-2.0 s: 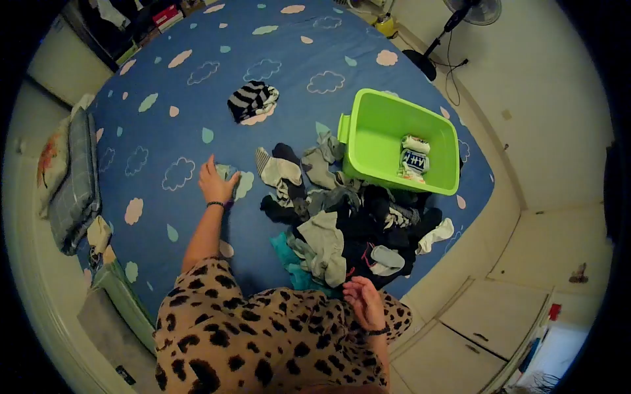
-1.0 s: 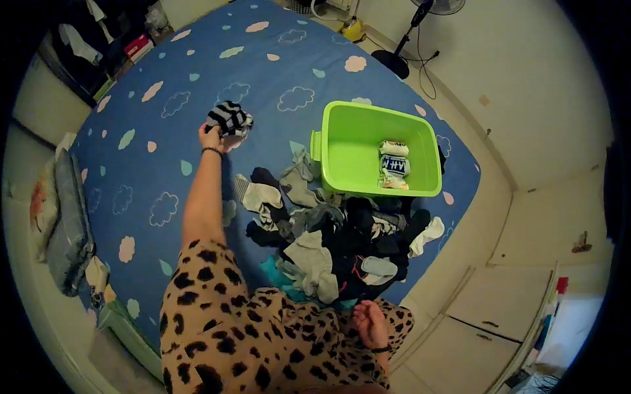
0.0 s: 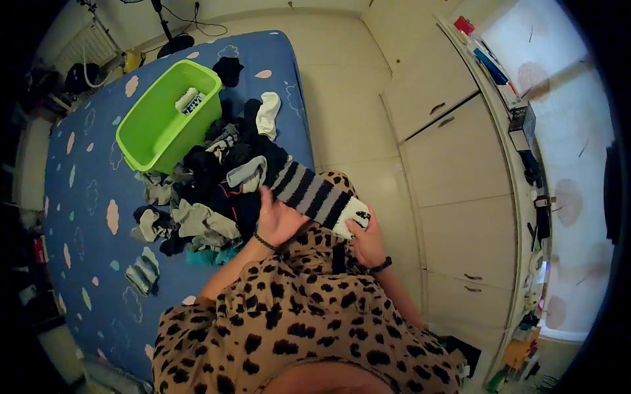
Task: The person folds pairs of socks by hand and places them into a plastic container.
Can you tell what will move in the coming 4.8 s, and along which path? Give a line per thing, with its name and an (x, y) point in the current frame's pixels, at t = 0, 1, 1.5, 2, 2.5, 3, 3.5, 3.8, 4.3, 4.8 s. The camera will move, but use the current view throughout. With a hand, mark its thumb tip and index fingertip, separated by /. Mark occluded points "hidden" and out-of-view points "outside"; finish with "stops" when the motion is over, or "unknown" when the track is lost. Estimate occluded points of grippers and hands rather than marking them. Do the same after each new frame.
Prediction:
black and gray striped socks: (314, 196) (296, 204) (304, 199) (298, 197) (307, 157) (335, 133) (320, 201) (320, 202) (317, 203) (319, 199)
left hand: (266, 184)/(304, 176) (269, 166)/(270, 163) (310, 235)/(319, 217) (294, 220)/(287, 191) (301, 156)/(306, 142) (317, 144)/(328, 128) (298, 243)/(306, 238) (296, 246)/(299, 242) (288, 247)/(291, 241) (301, 226)/(302, 219)
right hand: (349, 220)/(353, 206) (332, 235)/(331, 230) (334, 227)/(333, 217) (314, 217)/(315, 194) (311, 167)/(317, 133) (348, 145)/(348, 129) (327, 231)/(329, 224) (338, 177)/(340, 178) (335, 171)/(345, 168) (314, 232)/(319, 221)

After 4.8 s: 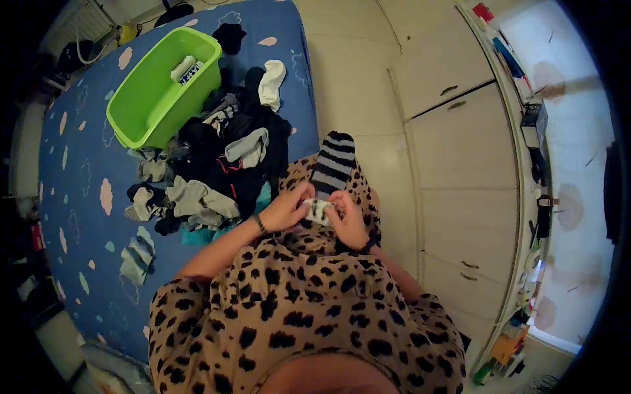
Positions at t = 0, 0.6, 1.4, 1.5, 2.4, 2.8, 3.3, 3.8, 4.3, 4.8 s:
black and gray striped socks: (329, 177) (337, 167) (329, 151) (318, 160) (263, 185) (86, 139) (158, 111) (141, 116) stops
light green and blue socks: (137, 256) (137, 256) (137, 256) (137, 256) (137, 256) (137, 256) (137, 256) (137, 256) (137, 256) (128, 265)
left hand: (308, 206)/(309, 199) (327, 183)/(328, 172) (304, 160)/(311, 161) (301, 166)/(312, 162) (270, 200)/(265, 149) (98, 142)/(70, 124) (156, 118)/(149, 99) (162, 117)/(155, 101) (108, 279)/(110, 285) (135, 266)/(129, 270)
right hand: (322, 213)/(327, 201) (338, 194)/(346, 182) (330, 164)/(338, 149) (319, 174)/(327, 159) (277, 197)/(271, 200) (288, 191)/(284, 194) (280, 192)/(277, 194) (276, 189)/(275, 192) (269, 190)/(270, 194) (273, 201)/(274, 205)

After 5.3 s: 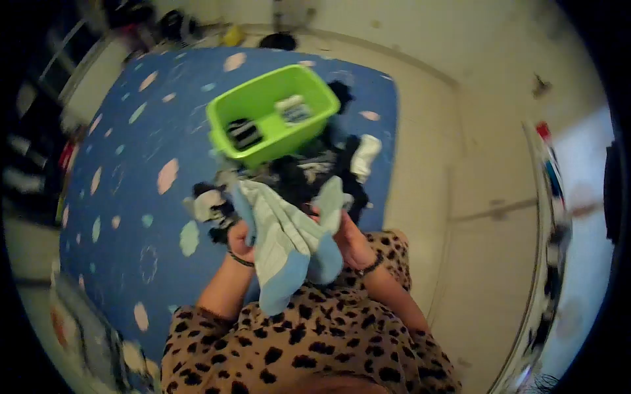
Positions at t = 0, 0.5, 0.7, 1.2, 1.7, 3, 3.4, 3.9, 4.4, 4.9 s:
light green and blue socks: (288, 241) (385, 261) (367, 260) (366, 241) (396, 233) (370, 241) (371, 241) (372, 232) (384, 228) (378, 235)
left hand: (234, 229)/(264, 197) (358, 231)/(373, 236) (352, 235)/(355, 232) (353, 237)/(354, 224) (372, 229)/(373, 214) (355, 253)/(357, 250) (358, 263)/(362, 250) (361, 244)/(363, 234) (357, 232)/(361, 228) (366, 217)/(384, 223)
right hand: (346, 218)/(327, 208) (416, 282)/(414, 268) (390, 283)/(390, 277) (384, 252)/(387, 242) (430, 233)/(434, 226) (367, 278)/(372, 263) (369, 265)/(373, 255) (373, 248)/(381, 237) (397, 231)/(396, 221) (382, 259)/(383, 242)

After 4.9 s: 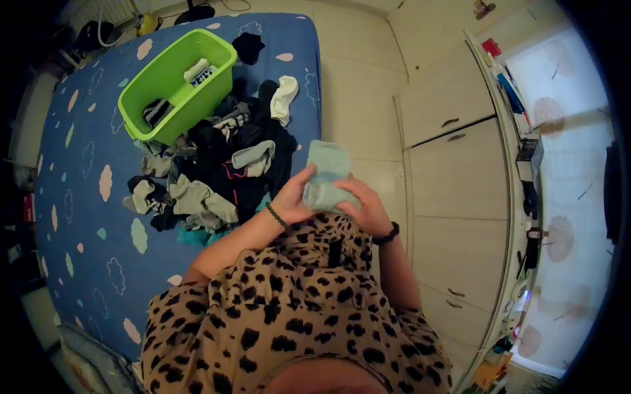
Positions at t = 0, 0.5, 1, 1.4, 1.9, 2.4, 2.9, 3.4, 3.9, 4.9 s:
light green and blue socks: (327, 181) (318, 222) (314, 209) (314, 209) (326, 206) (331, 211) (314, 203) (304, 199) (306, 194) (329, 184)
left hand: (309, 164)/(331, 167) (324, 223)/(334, 212) (307, 184)/(327, 193) (285, 176)/(324, 178) (292, 194)/(306, 194) (320, 205)/(319, 172) (296, 191)/(304, 179) (275, 191)/(295, 184) (296, 198)/(299, 182) (269, 180)/(296, 167)
right hand: (337, 208)/(333, 189) (323, 217)/(325, 207) (323, 222)/(320, 200) (325, 202)/(317, 192) (319, 221)/(336, 191) (332, 212)/(333, 193) (347, 203)/(347, 190) (329, 200)/(330, 186) (321, 209)/(327, 196) (378, 183)/(379, 176)

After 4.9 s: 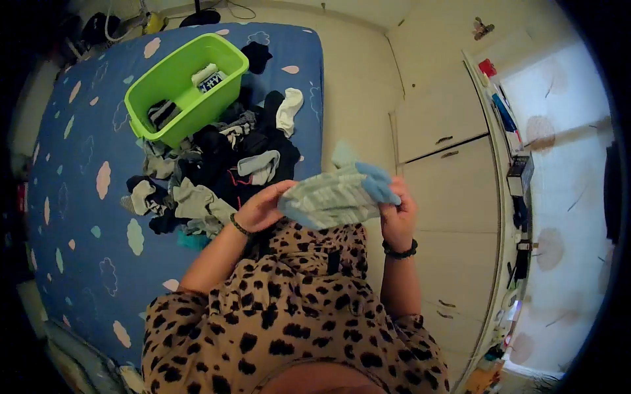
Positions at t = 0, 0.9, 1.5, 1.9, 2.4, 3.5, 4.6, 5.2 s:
light green and blue socks: (335, 196) (309, 121) (321, 175) (325, 197) (314, 184) (301, 190) (348, 197) (310, 172)
left hand: (278, 189)/(303, 178) (296, 109)/(317, 110) (275, 133)/(297, 136) (309, 192)/(327, 190) (303, 193)/(315, 178) (282, 160)/(305, 163) (311, 207)/(311, 196) (313, 189)/(309, 172)
right hand: (381, 197)/(382, 190) (371, 249)/(368, 250) (394, 169)/(389, 158) (353, 155)/(349, 146) (343, 201)/(340, 182) (317, 250)/(304, 232) (388, 183)/(383, 170) (315, 195)/(327, 187)

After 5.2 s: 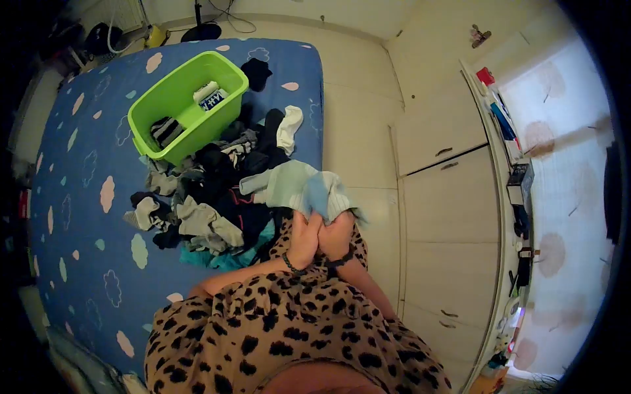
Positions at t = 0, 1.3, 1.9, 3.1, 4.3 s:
light green and blue socks: (308, 191) (316, 192) (307, 203) (294, 192) (328, 222)
left hand: (311, 207)/(308, 190) (304, 186)/(313, 180) (311, 202)/(322, 196) (286, 185)/(285, 174) (327, 234)/(341, 214)
right hand: (314, 212)/(325, 204) (310, 230)/(318, 206) (330, 199)/(332, 189) (325, 238)/(318, 220) (350, 261)/(344, 254)

